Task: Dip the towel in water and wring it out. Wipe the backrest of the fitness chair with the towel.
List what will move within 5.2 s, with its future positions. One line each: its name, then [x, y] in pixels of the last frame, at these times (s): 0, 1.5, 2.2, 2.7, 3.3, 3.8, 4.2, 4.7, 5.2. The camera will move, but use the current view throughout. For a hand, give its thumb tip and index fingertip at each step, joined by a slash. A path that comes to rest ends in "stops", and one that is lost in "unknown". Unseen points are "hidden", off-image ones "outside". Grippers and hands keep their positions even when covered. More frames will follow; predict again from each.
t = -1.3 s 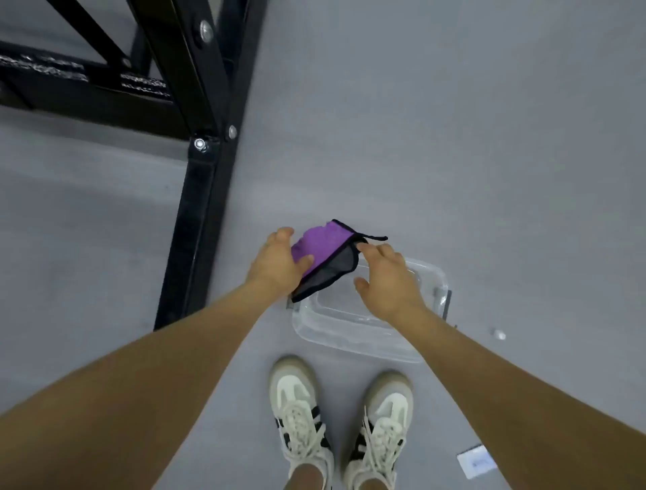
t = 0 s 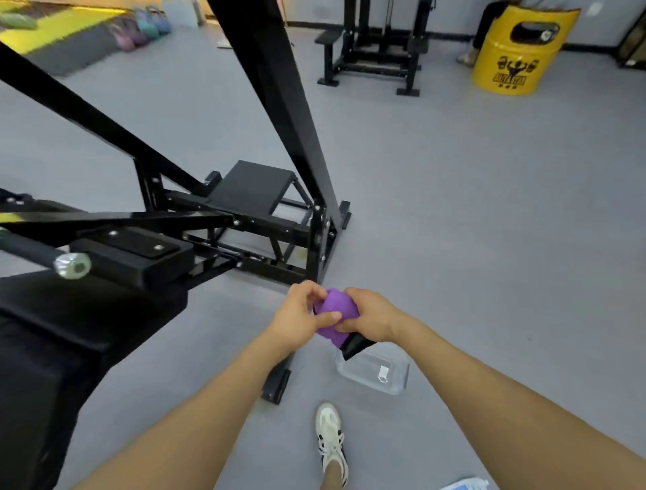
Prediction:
purple and black towel: [338, 317] outside outside outside outside outside outside outside outside
left hand: [339, 315]/[328, 302] outside outside outside outside outside outside outside outside
right hand: [335, 326]/[339, 311] outside outside outside outside outside outside outside outside

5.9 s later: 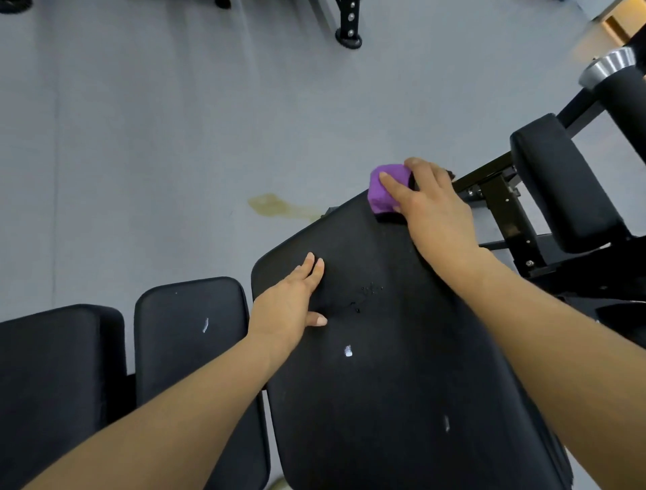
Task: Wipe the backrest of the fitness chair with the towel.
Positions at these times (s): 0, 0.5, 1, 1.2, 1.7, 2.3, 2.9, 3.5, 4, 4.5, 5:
purple and black towel: [390, 189] [401, 181] [378, 255] [363, 205] [352, 209] [358, 202] [386, 196] [362, 216] [337, 213] [336, 225] [342, 255]
right hand: [402, 217]/[389, 180] [417, 189]/[400, 157] [422, 290]/[387, 247] [385, 242]/[367, 202] [376, 235]/[358, 196] [375, 226]/[360, 188] [397, 216]/[386, 178] [377, 244]/[364, 206] [355, 233]/[340, 199] [364, 258]/[345, 222] [374, 291]/[349, 251]

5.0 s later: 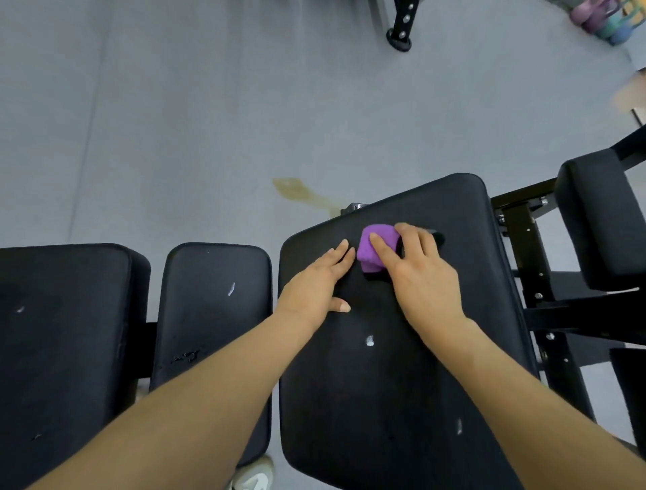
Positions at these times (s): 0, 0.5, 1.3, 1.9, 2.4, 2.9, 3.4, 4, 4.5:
purple and black towel: [378, 248] [373, 236] [380, 268] [353, 277] [343, 287] [328, 287] [307, 272] [284, 276] [284, 268]
left hand: [344, 302]/[354, 243] [346, 302]/[355, 243] [338, 304]/[334, 244] [296, 300]/[293, 252] [294, 302]/[293, 253] [292, 304]/[292, 256] [256, 302]/[251, 248] [253, 305]/[252, 248] [252, 305]/[252, 250]
right hand: [404, 288]/[388, 244] [375, 256]/[375, 229] [379, 281]/[377, 259] [356, 287]/[345, 271] [340, 294]/[331, 278] [330, 313]/[323, 285] [316, 290]/[309, 267] [289, 300]/[280, 276] [295, 295]/[284, 274]

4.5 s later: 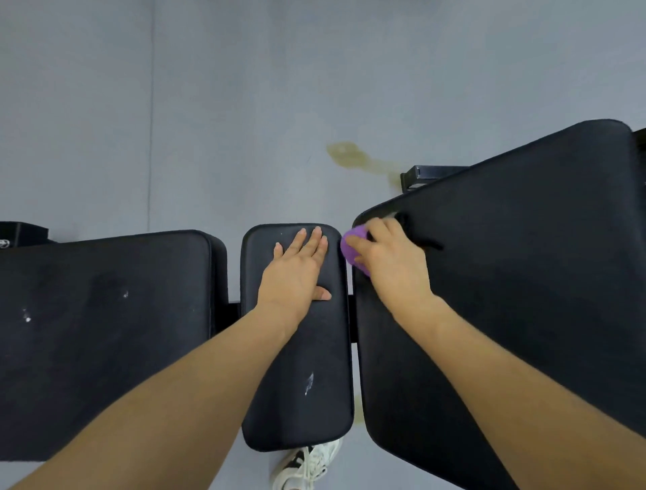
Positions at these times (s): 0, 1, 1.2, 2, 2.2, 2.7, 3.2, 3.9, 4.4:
purple and black towel: [358, 248] [378, 237] [367, 292] [458, 249] [428, 278] [517, 287] [590, 295] [505, 357] [504, 337]
left hand: [326, 287]/[322, 229] [325, 287]/[322, 230] [324, 287]/[322, 229] [321, 289]/[325, 229] [331, 287]/[331, 228] [434, 317]/[446, 254] [434, 334]/[457, 272] [429, 334]/[457, 272] [427, 335]/[456, 274]
right hand: [370, 276]/[359, 254] [390, 255]/[386, 229] [384, 335]/[375, 291] [477, 279]/[467, 243] [433, 317]/[427, 276] [509, 310]/[520, 282] [604, 301]/[606, 270] [499, 374]/[510, 344] [493, 369]/[509, 334]

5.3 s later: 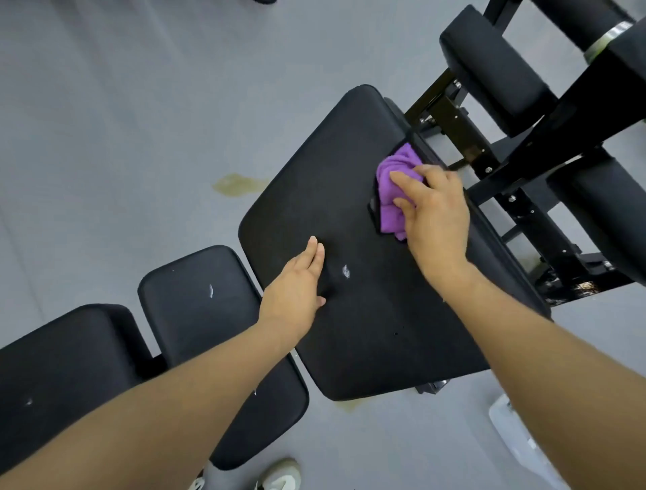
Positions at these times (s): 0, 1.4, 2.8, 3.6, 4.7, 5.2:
purple and black towel: [399, 191] [330, 287] [290, 246] [277, 315] [317, 292] [376, 307]
left hand: [324, 289]/[320, 234] [302, 309]/[304, 251] [239, 334]/[238, 281] [237, 335]/[238, 280] [244, 323]/[250, 272] [307, 309]/[314, 259]
right hand: [405, 200]/[401, 177] [339, 291]/[327, 267] [304, 259]/[293, 232] [301, 353]/[282, 326] [340, 309]/[326, 293] [393, 342]/[380, 306]

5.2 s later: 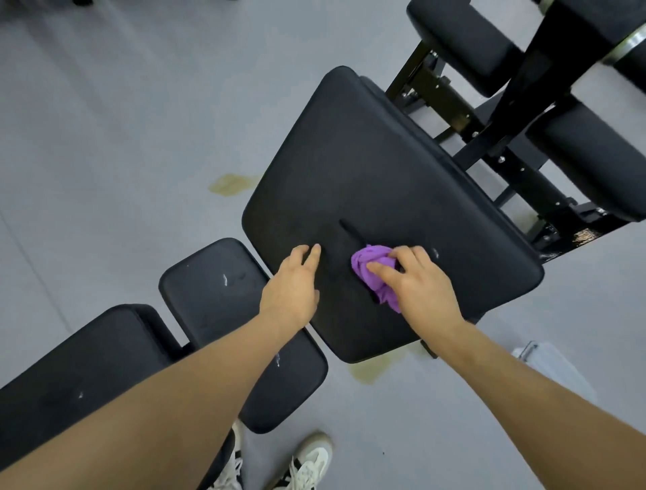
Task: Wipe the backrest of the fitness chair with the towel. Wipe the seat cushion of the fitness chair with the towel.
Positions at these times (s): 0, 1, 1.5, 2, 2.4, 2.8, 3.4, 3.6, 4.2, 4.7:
purple and black towel: [376, 272] [455, 219] [442, 221] [438, 280] [436, 298] [451, 335] [396, 300] [447, 227] [449, 231] [457, 188]
left hand: [314, 283]/[314, 236] [352, 277]/[357, 226] [359, 276]/[358, 230] [394, 285]/[400, 236] [410, 311]/[419, 304] [373, 297]/[382, 297] [418, 301]/[407, 271] [445, 240]/[455, 202] [442, 255]/[471, 217] [458, 190]/[470, 164]
right hand: [397, 301]/[380, 270] [465, 237]/[456, 206] [452, 245]/[447, 212] [439, 287]/[443, 261] [472, 284]/[465, 301] [499, 312]/[482, 340] [478, 311]/[460, 312] [520, 292]/[504, 287] [518, 264]/[532, 246] [514, 266]/[536, 244]

